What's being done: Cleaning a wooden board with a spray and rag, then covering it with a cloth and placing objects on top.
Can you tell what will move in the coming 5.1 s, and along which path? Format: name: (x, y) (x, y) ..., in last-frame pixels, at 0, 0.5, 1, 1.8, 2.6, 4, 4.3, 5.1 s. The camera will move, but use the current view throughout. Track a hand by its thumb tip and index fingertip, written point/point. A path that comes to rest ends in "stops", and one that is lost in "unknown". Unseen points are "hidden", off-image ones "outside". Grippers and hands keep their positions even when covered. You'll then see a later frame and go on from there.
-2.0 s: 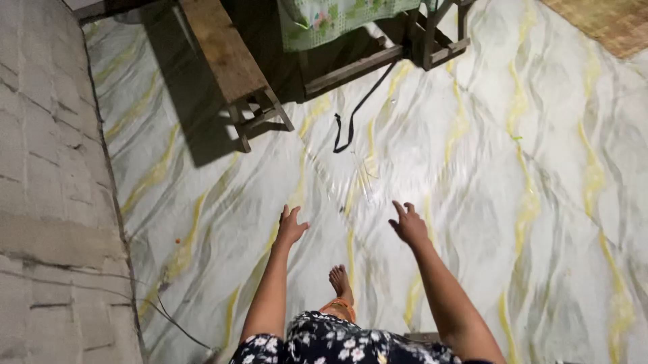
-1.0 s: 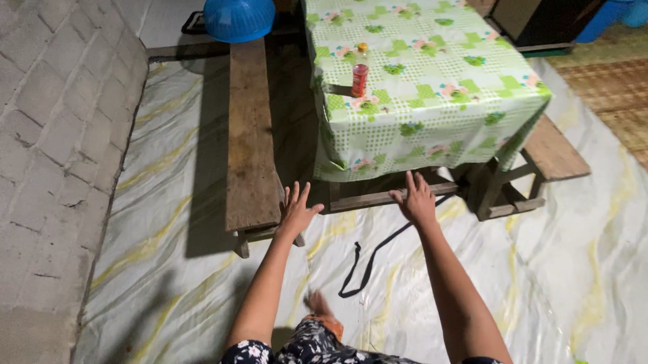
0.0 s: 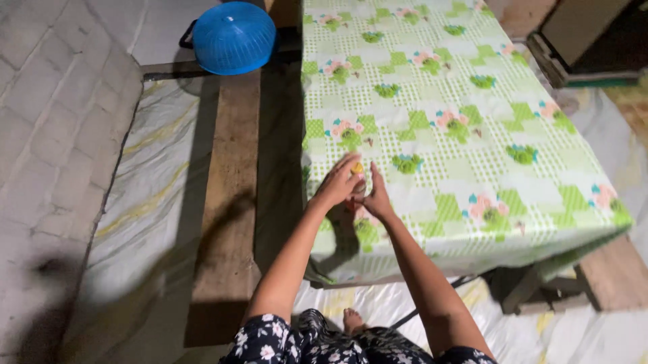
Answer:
clear bottle with red label: (358, 186) (319, 215) outside outside outside outside outside outside
yellow bottle cap: (357, 168) (309, 204) outside outside hidden hidden hidden hidden
left hand: (360, 173)/(358, 153) (336, 184)/(324, 174) outside outside outside outside outside outside
right hand: (350, 196)/(373, 161) (327, 202)/(333, 179) outside outside outside outside outside outside

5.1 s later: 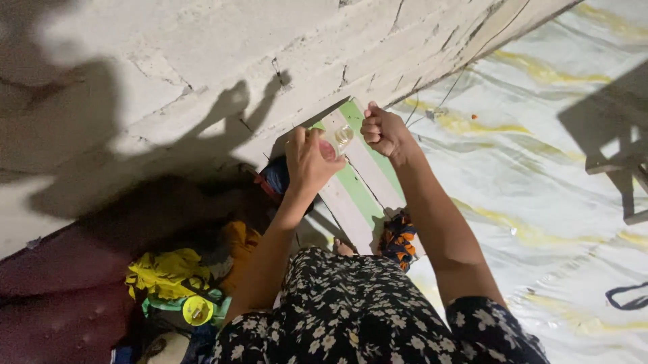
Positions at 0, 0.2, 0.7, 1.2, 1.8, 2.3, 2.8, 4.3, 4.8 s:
clear bottle with red label: (331, 146) (328, 145) (343, 149) (381, 173) (444, 257) (484, 330) (487, 340) (426, 359) (415, 357)
left hand: (338, 160)/(319, 136) (339, 154)/(320, 133) (358, 164)/(341, 134) (398, 193)/(394, 165) (489, 262)/(491, 245) (548, 348)/(571, 341) outside outside/(453, 358) outside
right hand: (372, 103)/(373, 113) (372, 108)/(382, 124) (441, 149)/(443, 150) (457, 218)/(467, 214) (441, 268)/(480, 265) (488, 347)/(535, 358) outside/(521, 339) outside outside

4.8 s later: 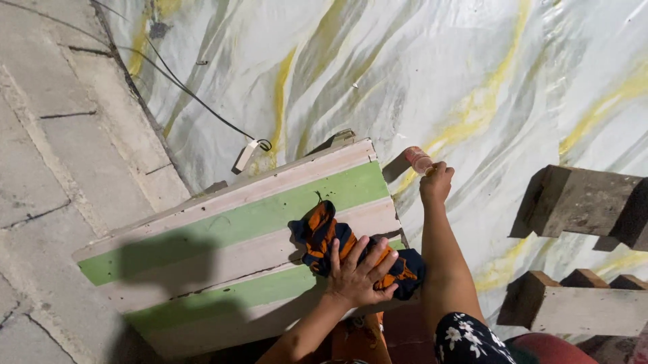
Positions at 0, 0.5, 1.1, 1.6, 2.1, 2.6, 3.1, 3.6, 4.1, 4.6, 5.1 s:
orange and navy striped rag: (349, 251) (349, 248) (350, 243) (265, 334) (204, 321) (187, 284) (111, 260) (162, 234) (285, 205) (276, 211) (141, 227)
left hand: (398, 284)/(395, 252) (389, 285)/(391, 250) (347, 244)/(338, 243) (256, 298)/(256, 276) (193, 342)/(173, 344) (214, 310)/(184, 299) (128, 293)/(117, 279) (194, 257)/(180, 245) (292, 231)/(284, 209) (278, 225)/(271, 204) (145, 263)/(129, 250)
right hand: (426, 175)/(435, 162) (420, 188)/(443, 168) (371, 262)/(369, 256) outside (247, 305)/(256, 284) (193, 315)/(172, 291) (123, 287)/(103, 278) (173, 259)/(163, 251) (291, 220)/(294, 205) (274, 214)/(278, 193) (133, 254)/(130, 240)

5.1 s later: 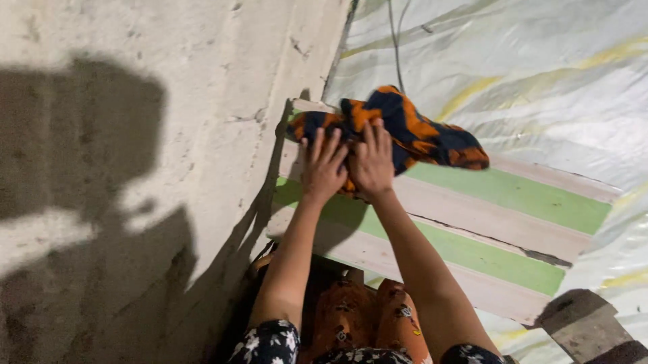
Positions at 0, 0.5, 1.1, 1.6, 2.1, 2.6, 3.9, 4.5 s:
orange and navy striped rag: (387, 136) (319, 153) (420, 205) (512, 275) (467, 271) (319, 213) (475, 265) (426, 163)
left hand: (344, 165)/(348, 145) (300, 200)/(297, 185) (400, 243)/(405, 224) (489, 287)/(506, 276) (407, 272)/(420, 259) (292, 247)/(283, 236) (407, 233)/(422, 215) (361, 196)/(360, 152)
right hand: (352, 151)/(359, 138) (303, 193)/(307, 181) (416, 239)/(419, 231) (495, 281)/(515, 281) (415, 264)/(430, 256) (290, 242)/(285, 227) (481, 253)/(514, 251) (373, 168)/(386, 146)

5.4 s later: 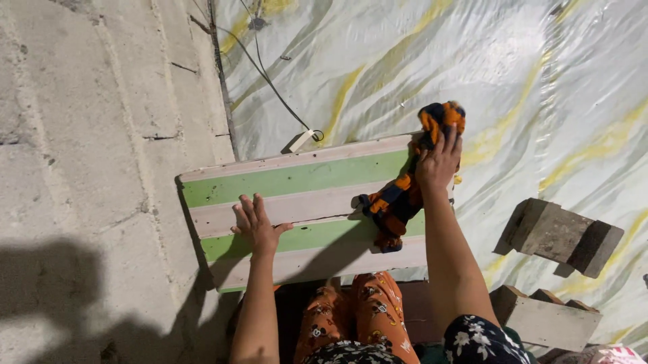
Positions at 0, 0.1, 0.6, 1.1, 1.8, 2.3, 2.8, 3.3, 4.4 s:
orange and navy striped rag: (413, 180) (423, 177) (434, 200) (366, 205) (439, 163) (436, 249) (414, 210) (379, 172) (339, 200)
left hand: (293, 226)/(256, 194) (295, 225)/(258, 192) (295, 221)/(257, 191) (310, 222)/(295, 184) (318, 226)/(294, 183) (319, 224)/(294, 181) (316, 228)/(292, 186) (312, 227)/(293, 186) (298, 228)/(282, 191)
right hand: (424, 149)/(441, 127) (441, 142)/(459, 123) (457, 200)/(464, 179) (335, 225)/(331, 211) (427, 158)/(438, 141) (410, 255)/(427, 236) (385, 195)/(392, 180) (341, 171)/(349, 159) (327, 217)/(319, 213)

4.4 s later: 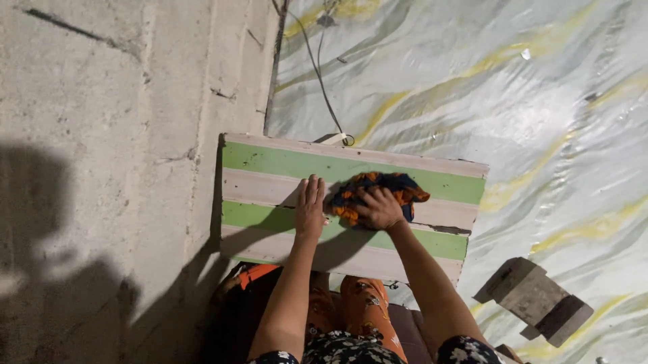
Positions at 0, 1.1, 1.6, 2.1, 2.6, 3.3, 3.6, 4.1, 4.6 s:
orange and navy striped rag: (377, 198) (315, 242) (299, 184) (260, 187) (243, 246) (215, 171) (283, 184) (416, 229) (287, 238)
left hand: (326, 219)/(321, 178) (258, 231)/(233, 200) (254, 234)/(227, 204) (224, 232)/(219, 214) (186, 257)/(185, 245) (206, 253)/(193, 240) (214, 251)/(195, 236) (223, 252)/(195, 228) (199, 263)/(172, 238)
right hand: (361, 212)/(354, 207) (312, 280)/(294, 274) (288, 204)/(282, 195) (230, 205)/(233, 190) (232, 286)/(223, 277) (201, 182)/(186, 164) (266, 193)/(267, 180) (403, 219)/(420, 207) (254, 229)/(268, 216)

